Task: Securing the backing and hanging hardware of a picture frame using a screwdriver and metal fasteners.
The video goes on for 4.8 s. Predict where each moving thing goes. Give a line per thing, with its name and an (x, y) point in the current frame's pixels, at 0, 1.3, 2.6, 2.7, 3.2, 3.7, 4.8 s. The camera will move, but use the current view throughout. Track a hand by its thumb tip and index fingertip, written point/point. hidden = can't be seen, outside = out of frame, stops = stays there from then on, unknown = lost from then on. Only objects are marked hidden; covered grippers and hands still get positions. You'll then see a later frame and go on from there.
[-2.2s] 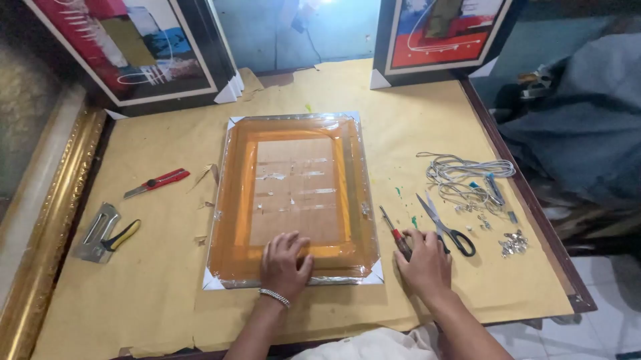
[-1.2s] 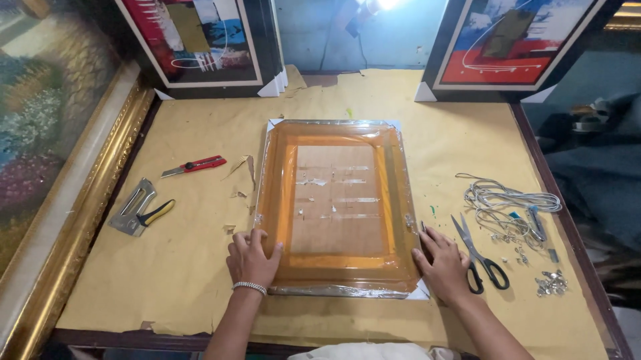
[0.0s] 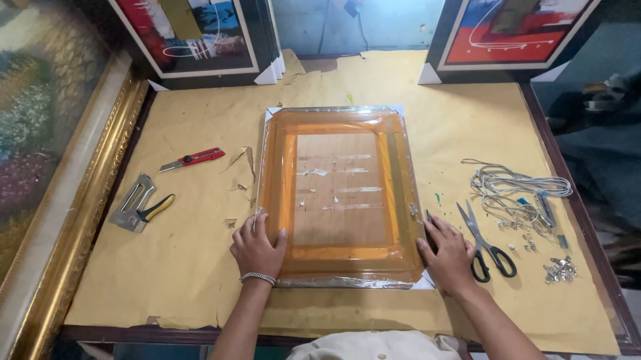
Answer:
left hand: (282, 234)/(267, 218) (283, 234)/(267, 217) (468, 280)/(447, 261) (493, 289)/(472, 266) (557, 341)/(534, 308) (574, 309)/(575, 259) (546, 265)/(540, 218)
right hand: (420, 237)/(424, 220) (420, 237)/(424, 220) (525, 303)/(533, 287) (537, 315)/(546, 299) outside (599, 310)/(599, 292) (576, 262)/(573, 258)

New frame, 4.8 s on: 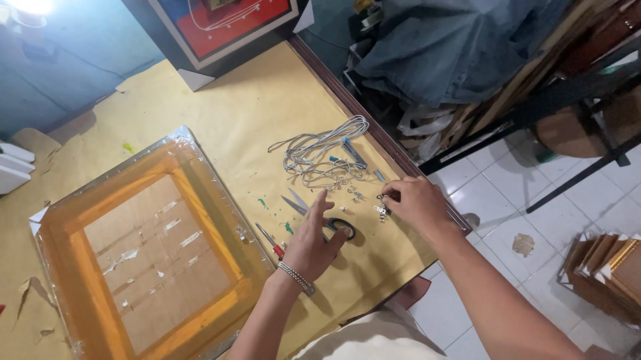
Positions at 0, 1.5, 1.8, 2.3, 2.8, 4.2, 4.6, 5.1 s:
small metal ring hanger: (382, 197) (344, 227) (338, 229) (360, 224) (350, 221) (355, 235) (354, 223) (354, 224)
left hand: (346, 234)/(324, 191) (338, 232)/(339, 225) (334, 233)/(339, 225) (357, 230)/(358, 224) (348, 228)/(348, 223) (354, 240)/(350, 248) (354, 231)/(345, 223) (349, 227)/(349, 229)
right hand: (385, 200)/(384, 196) (376, 212)/(376, 207) (374, 214)/(374, 211) (373, 210)/(373, 209) (363, 210)/(359, 203) (362, 235)/(371, 230) (362, 224)/(371, 215) (360, 230)/(366, 222)

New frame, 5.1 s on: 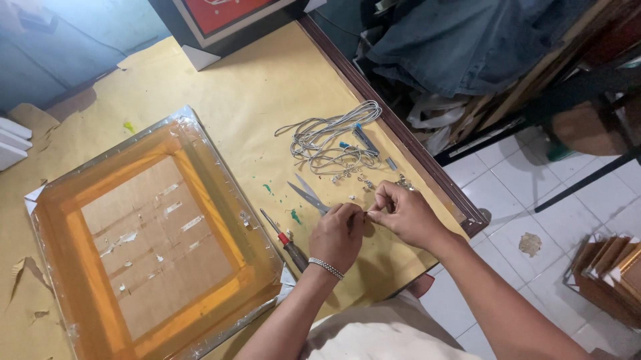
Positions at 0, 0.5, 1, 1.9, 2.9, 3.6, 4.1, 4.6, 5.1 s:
small metal ring hanger: (366, 212) (346, 199) (329, 197) (332, 198) (338, 199) (338, 201) (343, 205) (343, 204) (332, 202)
left hand: (360, 215)/(360, 217) (339, 205)/(340, 211) (323, 203)/(326, 205) (325, 202)/(329, 203) (332, 201)/(335, 203) (335, 204)/(339, 205) (341, 209)/(343, 208) (342, 210)/(343, 213) (325, 205)/(329, 209)
right hand: (372, 218)/(378, 210) (358, 183)/(358, 181) (344, 166)/(347, 170) (344, 189)/(349, 184) (343, 203)/(341, 191) (340, 203)/(340, 196) (346, 208)/(340, 201) (345, 209)/(340, 206) (351, 184)/(347, 181)

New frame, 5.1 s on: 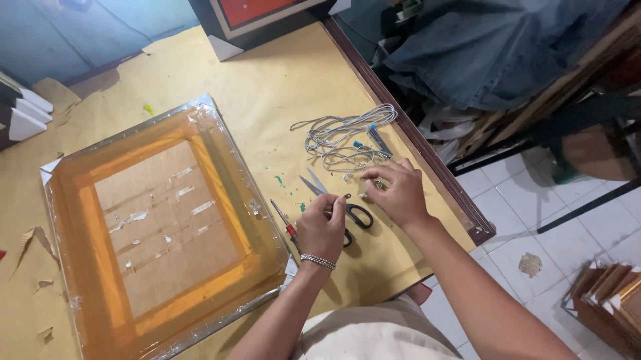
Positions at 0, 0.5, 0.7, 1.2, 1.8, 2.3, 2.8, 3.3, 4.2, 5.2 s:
small metal ring hanger: (347, 197) (347, 198) (345, 198) (348, 198) (348, 192) (305, 214) (264, 248) (291, 236) (312, 219) (323, 217)
left hand: (340, 200)/(343, 205) (341, 201)/(343, 204) (339, 203)/(341, 204) (339, 202)/(343, 204) (339, 195)/(344, 198) (302, 220)/(302, 220) (258, 250)/(264, 251) (285, 239)/(289, 240) (315, 222)/(318, 224) (319, 222)/(322, 225)
right hand: (367, 182)/(362, 178) (349, 169)/(352, 173) (352, 166)/(352, 172) (354, 174)/(361, 173) (365, 199)/(360, 185) (313, 221)/(304, 205) (268, 255)/(264, 241) (293, 240)/(290, 227) (310, 230)/(304, 213) (365, 218)/(362, 207)

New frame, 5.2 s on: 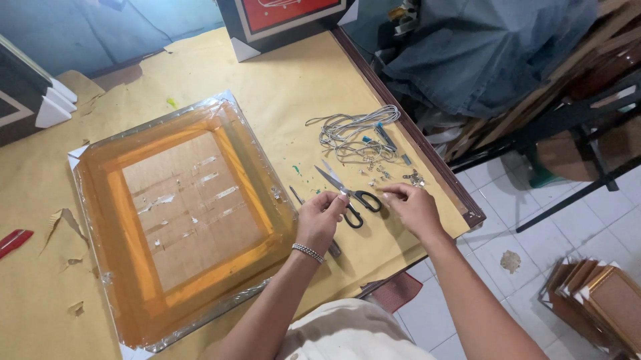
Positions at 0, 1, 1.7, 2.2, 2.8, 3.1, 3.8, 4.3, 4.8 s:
small metal ring hanger: (348, 194) (333, 189) (337, 191) (336, 189) (340, 192) (344, 197) (340, 204) (343, 200) (347, 202)
small metal screw: hidden hidden (374, 152) (372, 154) (344, 184) (346, 193) (341, 202) (344, 198) (349, 201)
left hand: (344, 198)/(346, 202) (332, 193)/(334, 197) (335, 195)/(337, 198) (333, 193)/(336, 196) (336, 195)/(336, 198) (339, 200)/(340, 203) stops
right hand: (381, 198)/(377, 189) (375, 159)/(378, 164) (377, 157)/(373, 151) (376, 158)/(372, 154) (351, 194)/(344, 184) (351, 199)/(347, 192) (344, 213)/(341, 203) (343, 206)/(340, 190) (347, 212)/(346, 200)

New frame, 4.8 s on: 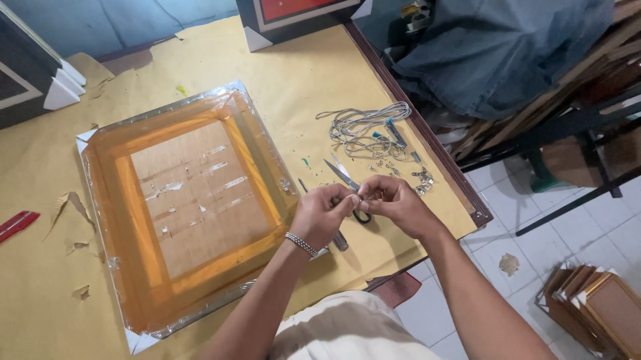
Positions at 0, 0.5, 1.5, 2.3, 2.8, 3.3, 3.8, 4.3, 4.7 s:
small metal ring hanger: (359, 198) (358, 199) (365, 200) (363, 201) (364, 197) (362, 193) (361, 193) (350, 198) (341, 208)
small metal screw: (361, 197) (360, 198) (366, 198) (364, 200) (366, 196) (363, 192) (362, 192) (353, 198) (343, 207)
left hand: (353, 200)/(355, 207) (351, 198)/(352, 203) (365, 207)/(359, 198) (360, 206)/(361, 195) (362, 202)/(363, 194) (360, 192)/(359, 193) (359, 196)/(358, 189) (344, 201)/(347, 197) (340, 213)/(341, 206)
right hand: (358, 208)/(358, 196) (366, 198)/(357, 197) (364, 198)/(364, 198) (365, 210)/(363, 196) (366, 206)/(367, 193) (358, 202)/(364, 190) (365, 193)/(367, 195) (352, 201)/(352, 202) (344, 211)/(345, 211)

